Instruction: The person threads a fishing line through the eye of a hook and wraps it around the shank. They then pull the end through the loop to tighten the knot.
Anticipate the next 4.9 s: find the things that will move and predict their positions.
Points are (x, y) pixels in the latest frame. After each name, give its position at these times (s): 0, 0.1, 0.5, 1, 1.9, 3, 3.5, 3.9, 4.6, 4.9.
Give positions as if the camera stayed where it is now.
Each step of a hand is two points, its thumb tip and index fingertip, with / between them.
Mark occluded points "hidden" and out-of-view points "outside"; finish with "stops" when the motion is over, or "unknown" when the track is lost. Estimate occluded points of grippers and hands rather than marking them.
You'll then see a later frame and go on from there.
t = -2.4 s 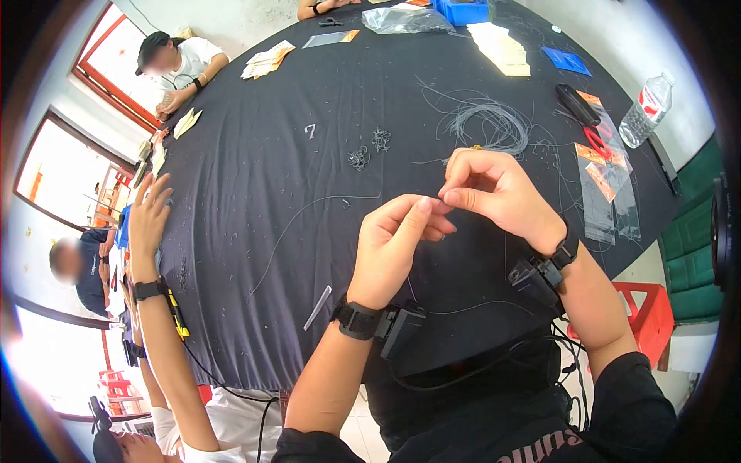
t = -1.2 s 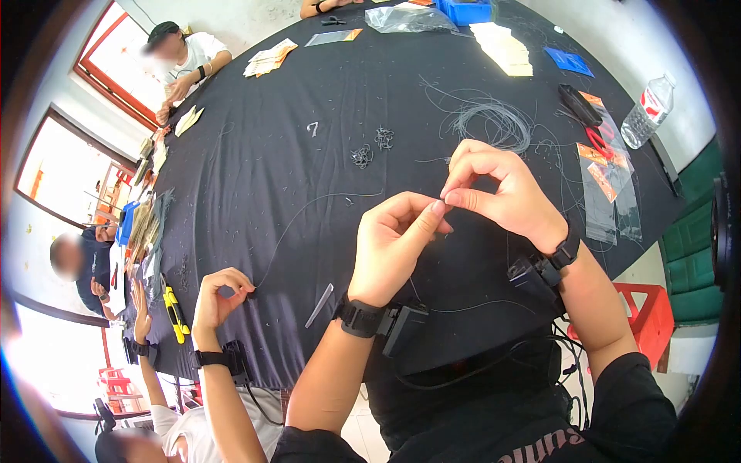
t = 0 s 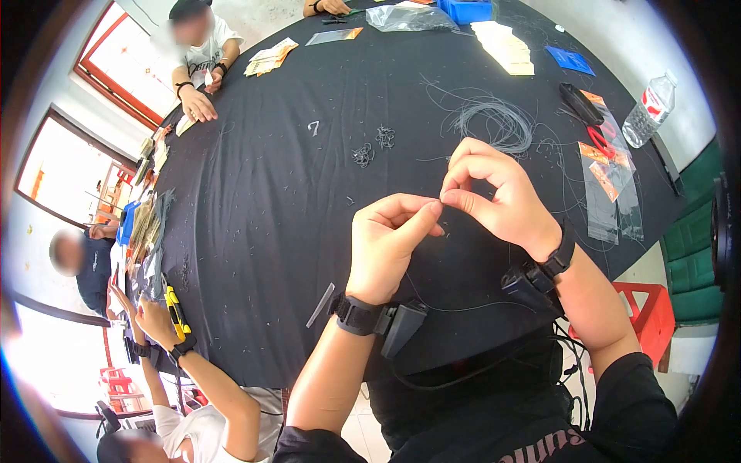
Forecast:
small metal fishing hook: (441, 203) (442, 203) (444, 207) (424, 192) (381, 175) (435, 201) (448, 222) (449, 225) (431, 202) (428, 198)
strand of thin grey fishing line: (446, 309) (445, 309) (447, 309) (437, 306) (428, 281) (458, 242) (461, 262) (461, 265) (454, 234) (447, 222)
left hand: (435, 207)/(437, 205) (437, 207)/(439, 205) (439, 210)/(441, 208) (416, 196)/(420, 198) (374, 179)/(380, 191) (421, 208)/(421, 206) (435, 230)/(432, 224) (440, 234)/(435, 229) (420, 208)/(418, 203) (416, 206)/(414, 200)
right hand: (445, 198)/(451, 193) (446, 199)/(453, 194) (450, 198)/(457, 194) (443, 210)/(441, 207) (434, 283)/(416, 282) (480, 200)/(493, 211) (469, 228)/(479, 239) (467, 235)/(481, 245) (455, 211)/(459, 218) (454, 205)/(457, 205)

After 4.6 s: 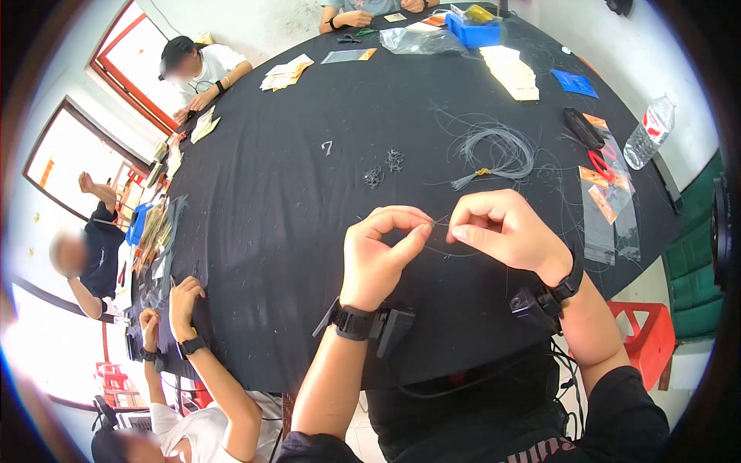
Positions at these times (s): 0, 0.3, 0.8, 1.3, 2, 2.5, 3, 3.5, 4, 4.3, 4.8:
small metal fishing hook: (434, 225) (432, 221) (436, 226) (439, 227) (444, 237) (449, 247) (456, 252) (452, 249) (453, 249) stops
left hand: (424, 230)/(423, 225) (421, 228)/(419, 222) (427, 231)/(426, 226) (429, 232)/(428, 228) (432, 244)/(431, 238) (439, 251)/(436, 245) (447, 258)/(447, 249) (441, 253)/(440, 248) (440, 255)/(437, 250) (448, 261)/(451, 251) (444, 257)/(443, 254)
right hand: (455, 234)/(459, 240) (455, 228)/(457, 228) (452, 225)/(453, 218) (458, 223)/(453, 211) (467, 223)/(450, 196) (464, 227)/(447, 200) (463, 226)/(444, 200) (471, 230)/(447, 202) (473, 230)/(448, 202) (471, 227)/(448, 199) (471, 244)/(479, 240)

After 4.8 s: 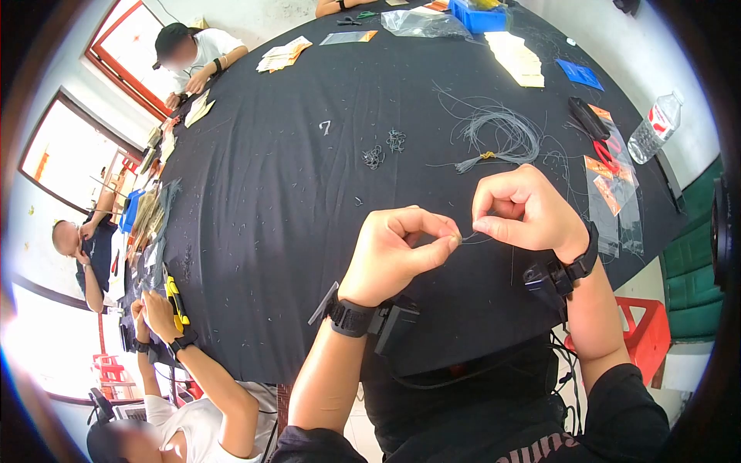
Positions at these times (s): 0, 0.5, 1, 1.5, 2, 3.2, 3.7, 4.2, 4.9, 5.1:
small metal fishing hook: (463, 238) (462, 236) (450, 222) (450, 221) (455, 228) (429, 202) (448, 218) (459, 226) (444, 213) (436, 203)
strand of thin grey fishing line: (475, 242) (473, 241) (463, 251) (462, 244) (465, 238) (440, 233) (458, 223) (469, 227) (463, 253) (456, 259)
left hand: (450, 242)/(449, 238) (451, 239)/(449, 239) (442, 225)/(441, 225) (441, 224)/(439, 223) (447, 231)/(444, 231) (421, 209)/(419, 201) (433, 226)/(435, 218) (444, 233)/(446, 228) (428, 221)/(429, 215) (419, 212)/(420, 207)
right hand: (479, 228)/(488, 224) (480, 234)/(490, 229) (469, 214)/(478, 208) (467, 225)/(479, 223) (472, 224)/(478, 219) (444, 226)/(446, 223) (459, 210)/(460, 208) (460, 205)/(461, 203) (448, 206)/(449, 212) (443, 215)/(443, 218)

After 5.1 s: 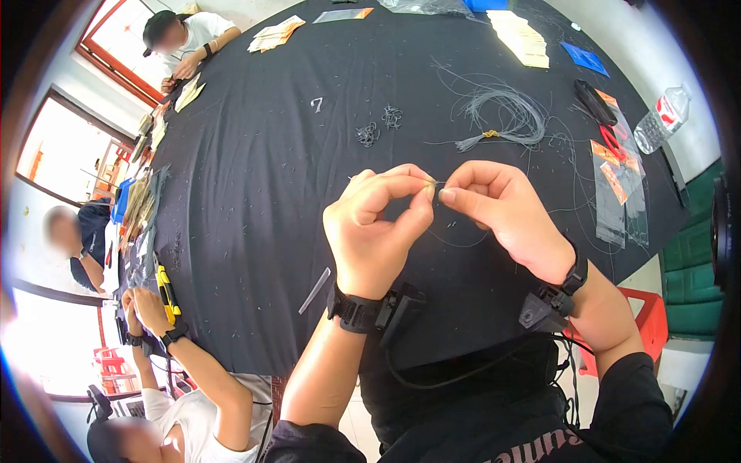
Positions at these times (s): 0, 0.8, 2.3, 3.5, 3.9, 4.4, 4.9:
small metal fishing hook: (437, 183) (460, 207) (435, 184) (450, 191) (451, 192) (447, 198) (470, 207)
strand of thin grey fishing line: (459, 245) (471, 208) (443, 215) (455, 198) (455, 196) (459, 221) (481, 210)
left hand: (418, 192)/(419, 187) (444, 213)/(447, 205) (423, 193)/(422, 184) (437, 200)/(436, 190) (440, 202)/(439, 193) (440, 204)/(440, 196) (456, 214)/(455, 206)
right hand: (445, 195)/(444, 199) (461, 188)/(463, 184) (445, 209)/(446, 205) (448, 186)/(456, 191) (449, 190)/(454, 194) (457, 204)/(456, 202) (466, 182)/(472, 179)

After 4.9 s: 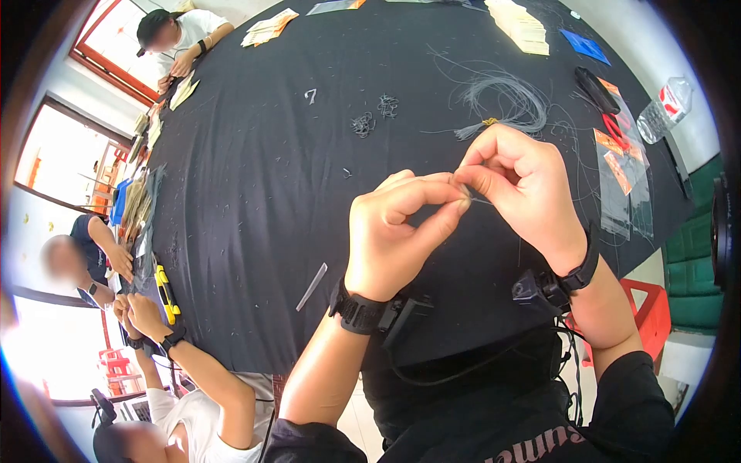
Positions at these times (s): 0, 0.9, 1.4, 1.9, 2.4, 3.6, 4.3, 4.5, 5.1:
small metal fishing hook: (470, 198) (441, 174) (470, 198) (464, 187) (435, 171) (439, 166) (385, 146) (423, 155) (456, 183)
strand of thin grey fishing line: (482, 201) (446, 178) (478, 202) (473, 191) (442, 172) (441, 189) (409, 234) (435, 209) (438, 246)
left hand: (455, 206)/(454, 197) (428, 184)/(426, 177) (453, 206)/(455, 193) (443, 195)/(444, 185) (421, 181)/(420, 168) (421, 177)/(424, 167) (366, 166)/(378, 156) (398, 170)/(412, 166) (438, 184)/(444, 183)
right hand: (465, 172)/(471, 169) (441, 186)/(447, 192) (465, 179)/(467, 176) (460, 172)/(470, 168) (442, 200)/(446, 200) (447, 180)/(456, 181) (432, 215)/(427, 216) (459, 173)/(461, 153) (462, 177)/(470, 169)

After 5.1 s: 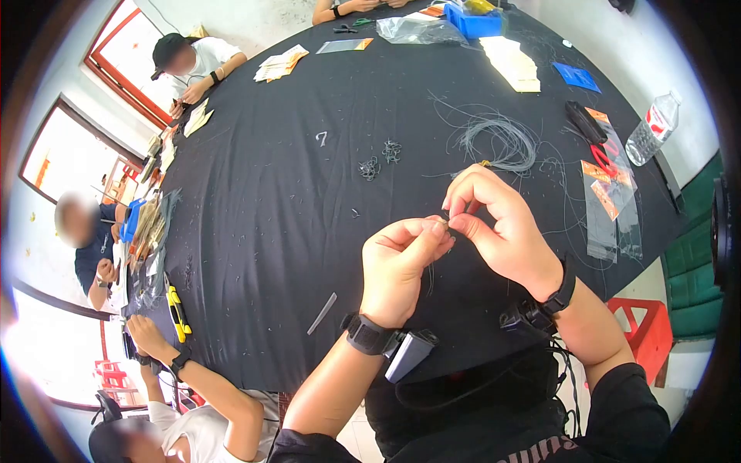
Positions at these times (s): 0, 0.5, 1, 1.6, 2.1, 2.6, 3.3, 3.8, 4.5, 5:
small metal fishing hook: (448, 225) (451, 226) (441, 220) (445, 223) (440, 221) (442, 224) (448, 232) (453, 241) stops
strand of thin grey fishing line: (432, 278) (440, 273) (473, 197) (518, 184) (518, 186) (518, 190) (466, 241) (463, 240) stops
left hand: (433, 225)/(438, 224) (437, 226)/(442, 228) (429, 223)/(435, 224) (428, 226)/(435, 227) (423, 224)/(431, 227) (427, 224)/(432, 230) (441, 238)/(437, 237) (444, 248)/(440, 243) (445, 241)/(446, 233) (450, 242)/(445, 233)
right hand: (453, 220)/(459, 213) (463, 217)/(467, 214) (513, 151)/(503, 153) (623, 118)/(616, 108) (640, 124)/(633, 117) (640, 127)/(632, 119) (465, 219)/(456, 218) (462, 231)/(461, 234) (462, 233)/(468, 233) (462, 232)/(466, 227)

